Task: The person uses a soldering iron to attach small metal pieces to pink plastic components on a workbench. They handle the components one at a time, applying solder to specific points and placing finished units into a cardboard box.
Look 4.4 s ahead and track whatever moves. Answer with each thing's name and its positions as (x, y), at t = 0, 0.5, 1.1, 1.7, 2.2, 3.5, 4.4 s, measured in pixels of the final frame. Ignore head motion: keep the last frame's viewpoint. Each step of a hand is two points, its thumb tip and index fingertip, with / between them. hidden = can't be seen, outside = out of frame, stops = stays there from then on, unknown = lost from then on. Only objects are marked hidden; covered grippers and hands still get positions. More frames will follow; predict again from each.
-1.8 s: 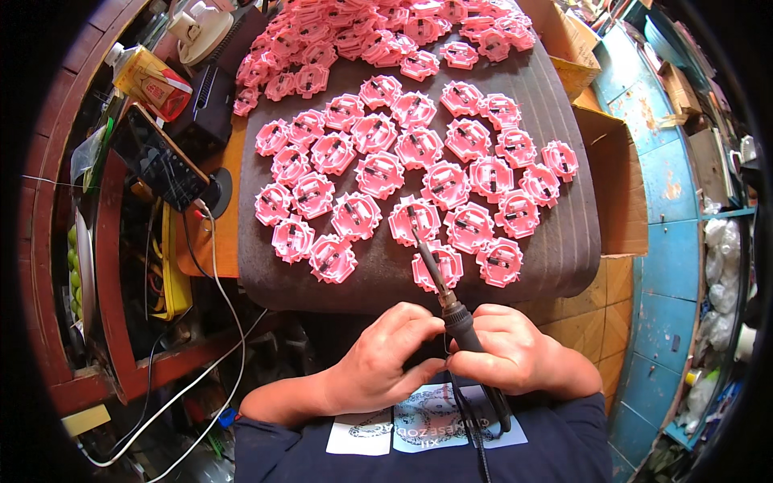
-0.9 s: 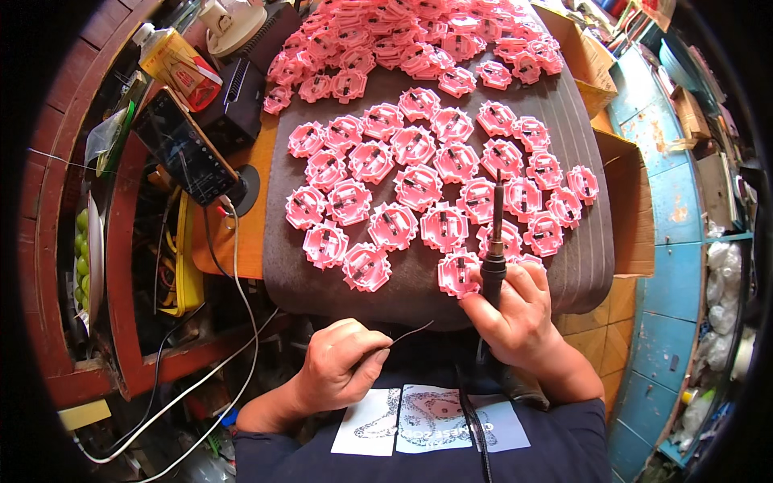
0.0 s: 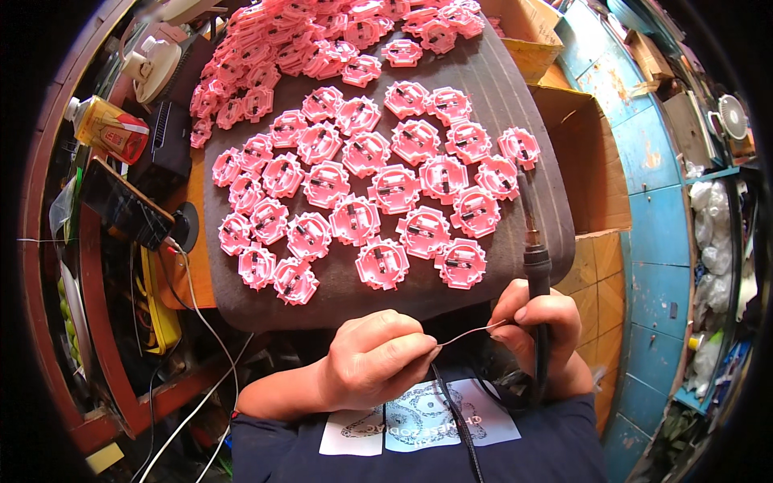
black soldering iron: (537, 263) (566, 276) (528, 315) (519, 312) (528, 323) (518, 312) (514, 322)
thin solder wire: (469, 332) (434, 288) (440, 285) (440, 285) (439, 289) (443, 282) (442, 290)
left hand: (431, 347)/(437, 339) (400, 313)/(415, 302) (401, 316)/(420, 303) (403, 313)/(421, 300) (397, 322)/(415, 309) (410, 310)/(424, 296) (404, 319)/(423, 307)
right hand: (484, 341)/(515, 318) (559, 353)/(556, 300) (523, 353)/(541, 322) (516, 343)/(532, 320) (526, 355)/(542, 330) (517, 342)/(531, 320) (520, 349)/(526, 330)

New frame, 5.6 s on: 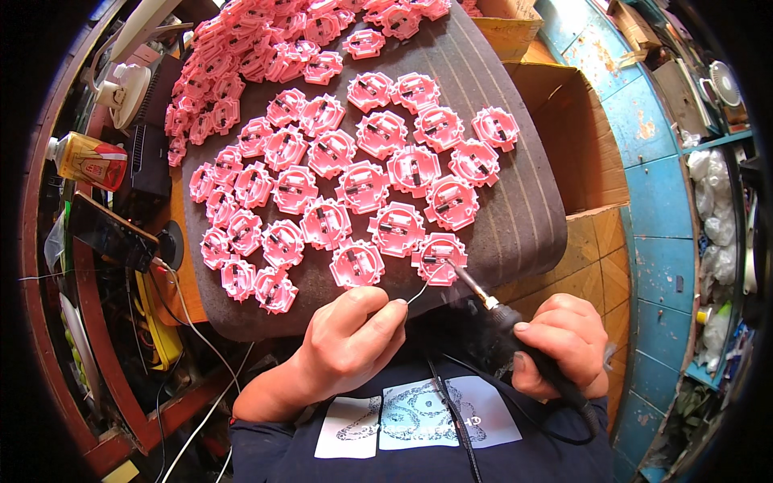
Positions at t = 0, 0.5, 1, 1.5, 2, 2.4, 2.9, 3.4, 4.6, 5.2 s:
black soldering iron: (505, 318) (495, 308) (491, 307) (492, 308) (490, 307) (492, 308) (488, 292) (467, 277) (451, 273) (449, 273)
thin solder wire: (424, 287) (415, 280) (416, 279) (416, 278) (418, 277) (417, 276) (385, 261) (389, 253) (382, 240) (384, 237)
left hand: (391, 317)/(402, 304) (385, 307)/(397, 294) (387, 304)/(397, 291) (387, 304)/(397, 291) (393, 302)/(400, 288) (395, 300)/(402, 286) (367, 286)/(370, 267) (372, 280)/(382, 259) (366, 274)/(366, 255) (374, 264)/(370, 250)
right hand: (510, 347)/(516, 325) (501, 340)/(507, 319) (498, 338)/(502, 315) (499, 339)/(504, 315) (497, 340)/(502, 316) (498, 340)/(503, 316) (492, 330)/(502, 302) (475, 312)/(479, 282) (459, 309)/(462, 277) (459, 309)/(457, 278)

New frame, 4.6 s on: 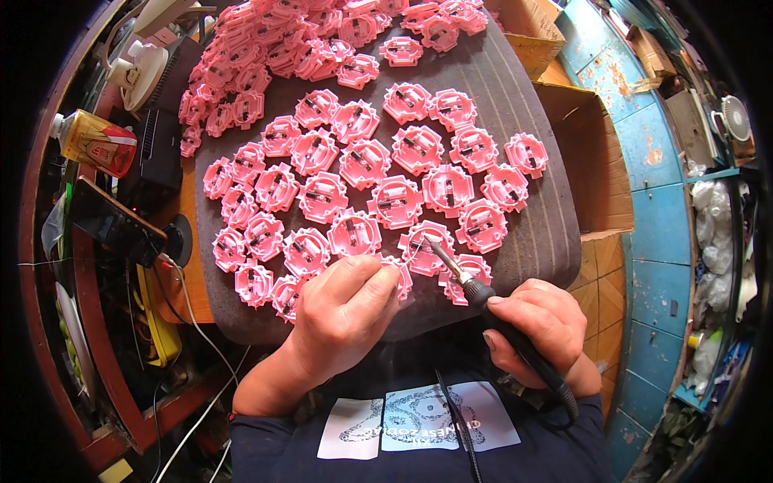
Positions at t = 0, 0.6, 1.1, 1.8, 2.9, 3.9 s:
black soldering iron: (478, 295) (477, 295) (490, 309) hidden (462, 323) (451, 327)
thin solder wire: (409, 256) (411, 254) (417, 267) (420, 266) (379, 284) (383, 283)
left hand: (390, 288)/(394, 271) (398, 279)/(398, 266) (397, 294)/(405, 278) (399, 292)/(411, 275) (362, 310)/(366, 295) (366, 307)/(371, 294)
right hand: (482, 328)/(492, 301) (481, 329)/(487, 301) (495, 340)/(501, 318) unknown

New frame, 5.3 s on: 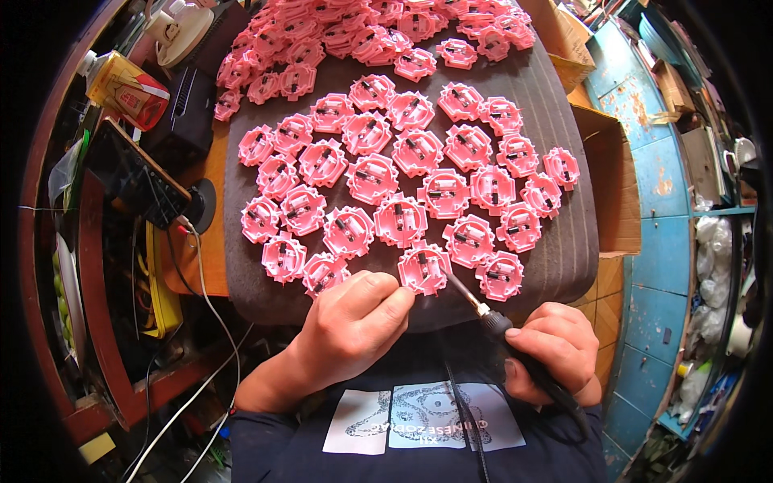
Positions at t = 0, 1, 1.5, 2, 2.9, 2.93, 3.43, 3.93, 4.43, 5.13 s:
black soldering iron: (496, 325) (490, 328) (478, 329) (478, 330) (478, 333) (481, 331) (494, 308) (471, 283) (468, 281) (467, 267)
thin solder wire: (422, 283) (413, 284) (420, 281) (422, 281) (387, 297) (386, 297) (392, 279) (409, 237) (409, 236) (407, 224)
left hand: (399, 305)/(410, 291) (395, 303)/(401, 291) (398, 305)/(409, 293) (401, 302)/(413, 288) (372, 313)/(374, 299) (372, 312)/(373, 300) (376, 299)/(379, 287) (385, 266)/(392, 250) (390, 262)/(395, 247) (388, 251)/(394, 234)
right hand: (500, 356)/(508, 331) (496, 358)/(500, 336) (486, 359)/(488, 336) (487, 358)/(487, 337) (487, 364)/(486, 339) (489, 364)/(490, 338) (496, 344)/(503, 314) (479, 322)/(481, 290) (476, 319)/(478, 287) (477, 306)/(479, 274)

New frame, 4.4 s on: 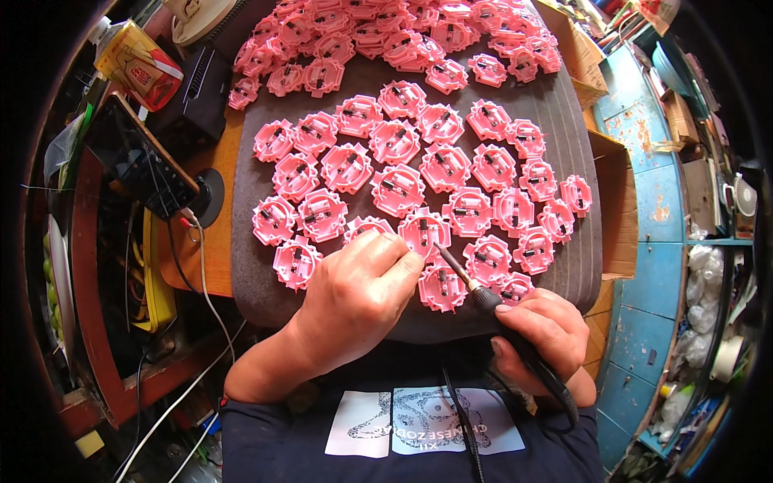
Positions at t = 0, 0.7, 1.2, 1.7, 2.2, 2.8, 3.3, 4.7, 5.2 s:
black soldering iron: (486, 301) (487, 287) (483, 284) (483, 284) (493, 282) (484, 284) (491, 285) (478, 297) (469, 300)
thin solder wire: (429, 251) (427, 239) (427, 238) (429, 235) (414, 245) (425, 239) (422, 241) (410, 253) (356, 278)
left hand: (406, 275)/(415, 261) (406, 264)/(416, 248) (406, 260)/(415, 245) (409, 255)/(418, 240) (398, 262)/(408, 243) (404, 260)/(414, 243) (400, 259)/(408, 244) (389, 269)/(397, 258) (349, 286)/(344, 275)
right hand: (489, 337)/(498, 308) (491, 325)/(500, 296) (488, 322)/(497, 294) (488, 322)/(497, 293) (495, 319)/(510, 290) (488, 321)/(503, 291) (492, 323)/(508, 293) (482, 333)/(493, 305) (475, 337)/(484, 311)

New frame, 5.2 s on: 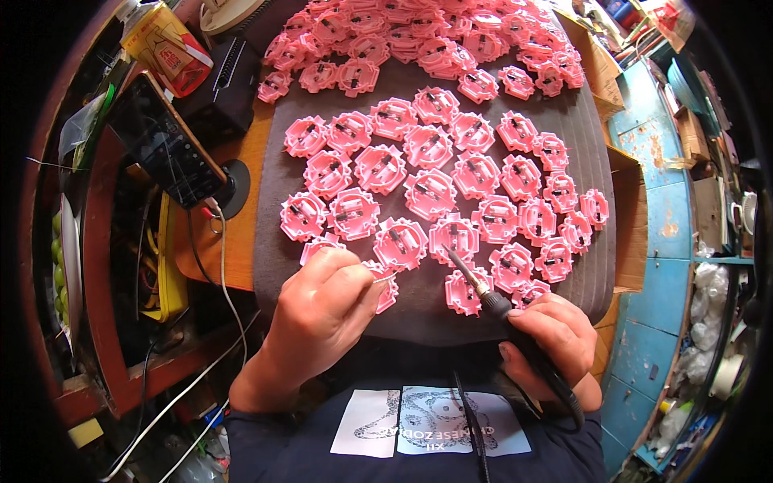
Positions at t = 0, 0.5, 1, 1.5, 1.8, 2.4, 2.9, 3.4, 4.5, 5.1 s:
black soldering iron: (495, 304) (470, 304) (468, 303) (467, 296) (461, 290) (458, 291) (460, 287) (471, 289) (459, 306) (465, 305)
thin solder wire: (385, 278) (401, 258) (405, 255) (392, 246) (396, 242) (398, 237) (386, 248) (386, 255) (396, 261) (372, 277)
left hand: (376, 286)/(375, 274) (389, 277)/(393, 263) (390, 274)/(394, 257) (378, 266)/(380, 250) (380, 264)/(386, 246) (385, 261)/(388, 243) (371, 268)/(374, 256) (370, 272)/(370, 262) (384, 281)/(385, 267) (364, 290)/(359, 276)
right hand: (497, 341)/(510, 315) (474, 341)/(486, 313) (472, 340)/(484, 312) (471, 336)/(488, 305) (464, 329)/(480, 301) (463, 329)/(477, 300) (466, 327)/(480, 297) (474, 331)/(488, 301) (467, 342)/(477, 317) (473, 340)/(483, 317)

